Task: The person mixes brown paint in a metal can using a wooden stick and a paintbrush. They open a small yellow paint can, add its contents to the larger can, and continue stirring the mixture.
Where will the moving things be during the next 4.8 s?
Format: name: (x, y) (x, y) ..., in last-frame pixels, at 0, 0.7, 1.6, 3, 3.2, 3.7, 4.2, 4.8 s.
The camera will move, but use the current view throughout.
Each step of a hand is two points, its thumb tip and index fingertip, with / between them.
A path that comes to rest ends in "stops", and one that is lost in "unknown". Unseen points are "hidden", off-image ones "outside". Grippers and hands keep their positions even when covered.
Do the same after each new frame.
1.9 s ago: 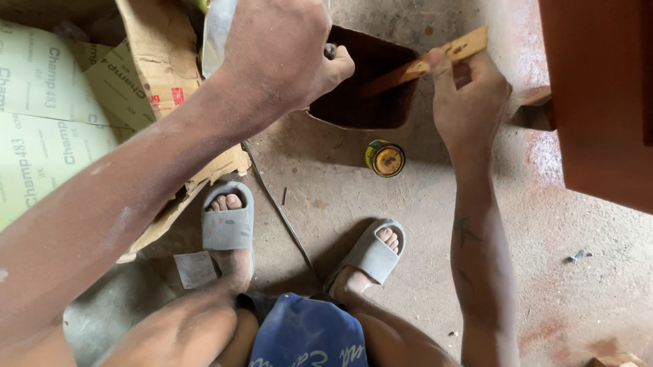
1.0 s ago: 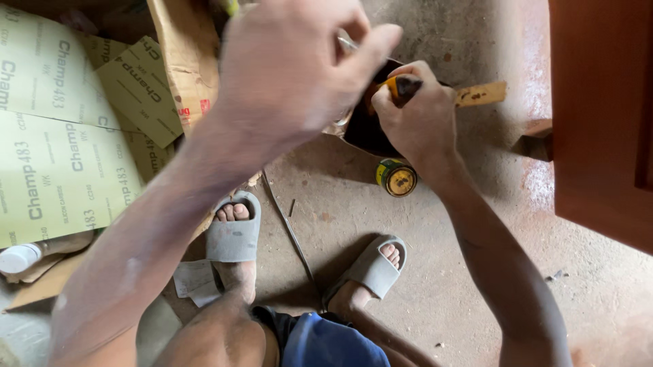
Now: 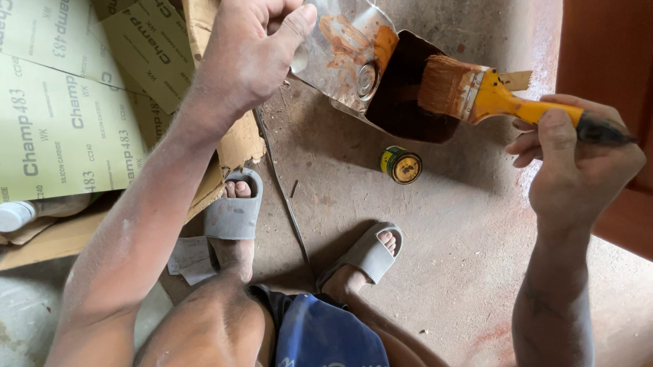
wooden stirring stick: (505, 82) (505, 82) (505, 82) (505, 82) (505, 82) (490, 99) (486, 126) (491, 116)
yellow-handled paintbrush: (505, 102) (484, 99) (480, 125) (423, 109) (409, 110) (398, 127) stops
left hand: (312, 9)/(314, 32) (317, 6)/(316, 35) (305, 10)/(307, 31) (438, 124)/(432, 102) (435, 139)/(429, 113) (416, 159)/(414, 129) (413, 155)/(410, 127) (416, 153)/(410, 127)
right hand: (557, 108)/(542, 107) (534, 115)/(529, 93) (510, 142)/(516, 124) (503, 130)/(499, 113) (505, 96)/(523, 81) (486, 107)/(475, 114) (488, 124)/(474, 133) (495, 122)/(482, 132)

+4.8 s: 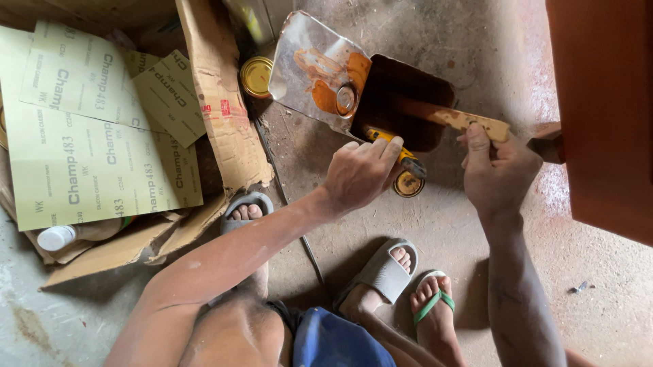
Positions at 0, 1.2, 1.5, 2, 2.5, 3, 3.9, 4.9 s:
wooden stirring stick: (449, 117) (447, 118) (510, 101) (473, 23) (499, 45) (522, 136) (547, 191) (567, 161)
left hand: (407, 164)/(398, 140) (396, 157)/(386, 138) (399, 156)/(387, 139) (406, 161)/(398, 135) (406, 159)/(397, 136) (403, 159)/(397, 135) (407, 161)/(397, 137) (398, 158)/(391, 137)
right hand: (480, 127)/(470, 138) (339, 187)/(342, 120) (336, 205)/(325, 149) (317, 248)/(297, 210) (321, 243)/(299, 210) (320, 241)/(301, 210) (323, 237)/(303, 208) (394, 196)/(430, 179)

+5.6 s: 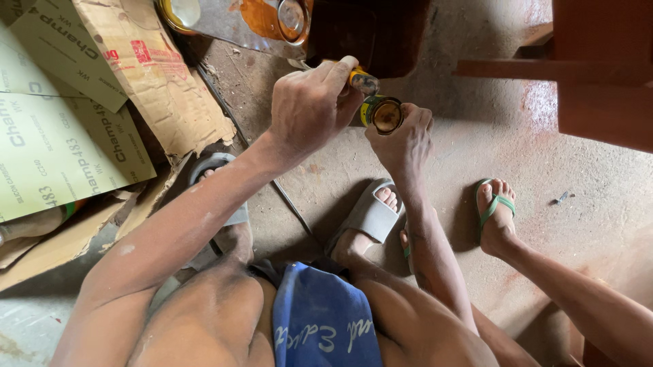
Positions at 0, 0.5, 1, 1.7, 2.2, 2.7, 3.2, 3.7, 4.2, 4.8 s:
wooden stirring stick: (556, 70) (537, 99) (461, 125) (498, 96) (529, 101) (478, 114) (490, 88) (498, 69) (490, 82) (539, 68)
small round paint can lid: (387, 116) (417, 137) (417, 156) (402, 158) (391, 160) (372, 164) (317, 185) (315, 188) (313, 189) (300, 200)
left hand: (359, 86)/(352, 57) (360, 86)/(353, 59) (360, 83)/(354, 58) (362, 81)/(353, 58) (359, 82)/(354, 58) (358, 87)/(354, 56) (359, 88)/(353, 57) (358, 86)/(354, 58) (359, 96)/(355, 63) (363, 101)/(365, 65)
right hand: (375, 131)/(406, 111) (416, 146)/(417, 139) (456, 153)/(451, 134) (576, 75)/(555, 94) (617, 86)/(602, 100) (410, 171)/(398, 159) (369, 134)/(348, 118) (363, 139)/(362, 138) (365, 150)/(372, 147) (374, 150)/(360, 125)

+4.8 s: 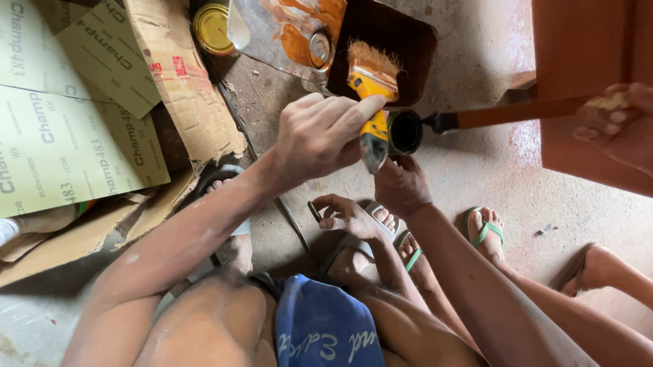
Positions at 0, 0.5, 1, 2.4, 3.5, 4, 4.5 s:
wooden stirring stick: (531, 110) (460, 35) (405, 37) (434, 71) (415, 69) (428, 82) (452, 55)
yellow-handled paintbrush: (372, 100) (308, 174) (296, 175) (285, 168) (282, 166) stops
small round paint can lid: (315, 212) hidden hidden (383, 154) stops
left hand: (379, 125)/(384, 94) (329, 194)/(312, 178) (316, 198)/(299, 179) (301, 179)/(285, 166) (303, 176)/(280, 162) (295, 171)/(279, 160) (293, 169)/(281, 160)
right hand: (378, 173)/(366, 149) (389, 186)/(362, 165) (328, 222)/(319, 202) (382, 166)/(415, 133) (331, 198)/(335, 176) (352, 177)/(338, 179) (348, 174)/(348, 197)

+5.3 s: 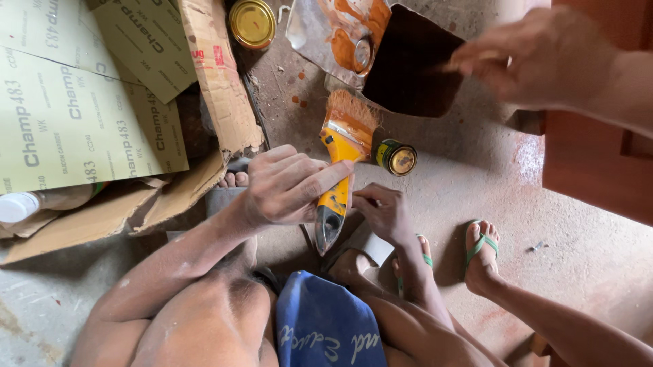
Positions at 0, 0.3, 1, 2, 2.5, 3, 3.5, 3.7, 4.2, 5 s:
wooden stirring stick: (454, 65) (425, 79) (527, 67) outside (534, 72) (531, 87) (533, 106) (539, 94) (540, 104) (532, 155)
yellow-handled paintbrush: (341, 163) (348, 167) (352, 183) (354, 183) (353, 182) stops
left hand: (354, 204)/(349, 166) (357, 201)/(364, 177) (360, 221)/(374, 199) (357, 219)/(375, 194) (355, 221)/(375, 194) (355, 221)/(375, 195) (357, 223)/(376, 193) (356, 222)/(376, 193) stops
right hand: (355, 201)/(355, 201) (372, 244)/(390, 215) (351, 229)/(364, 215) (350, 229)/(364, 206) (351, 229)/(364, 207) (353, 227)/(364, 208) (353, 227)/(364, 207) (353, 225)/(364, 206) (354, 223)/(365, 208) (348, 225)/(360, 207)

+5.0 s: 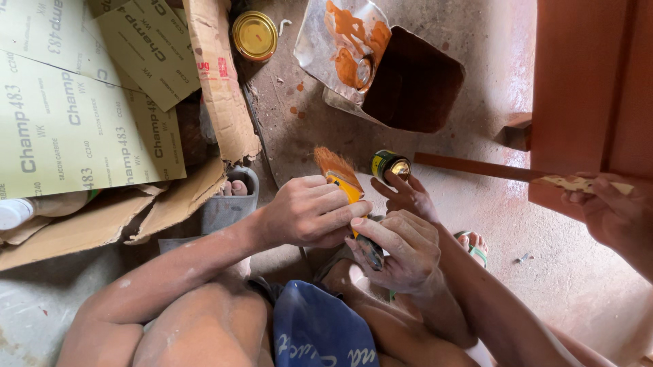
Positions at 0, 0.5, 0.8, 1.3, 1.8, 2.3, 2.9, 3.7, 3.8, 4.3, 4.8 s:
wooden stirring stick: (520, 174) (518, 172) (511, 192) (452, 187) (468, 161) (487, 181) (490, 156) (485, 181) (500, 179) (492, 85) (447, 62)
yellow-handled paintbrush: (347, 194) (347, 197) (344, 197) (311, 169) (315, 175) stops
small round paint can lid: (399, 168) (397, 196) (405, 206) (394, 207) (410, 191) (434, 184) (436, 183) (392, 205) (393, 206) (430, 216) (407, 192)
left hand: (348, 231)/(368, 206) (348, 227)/(367, 207) (347, 226)/(363, 208) (327, 175)/(321, 160) (333, 185)/(325, 165) (328, 183)/(323, 168) (333, 188)/(324, 169) (330, 192)/(328, 171) (331, 193)/(329, 172) stops
right hand: (345, 236)/(357, 219) (343, 238)/(354, 224) (341, 242)/(351, 223) (312, 316)/(296, 286) (308, 307)/(295, 274) (310, 301)/(297, 265) (311, 293)/(301, 253) (317, 287)/(309, 246) (318, 286)/(311, 245) (317, 285)/(309, 243) (393, 216)/(382, 208)

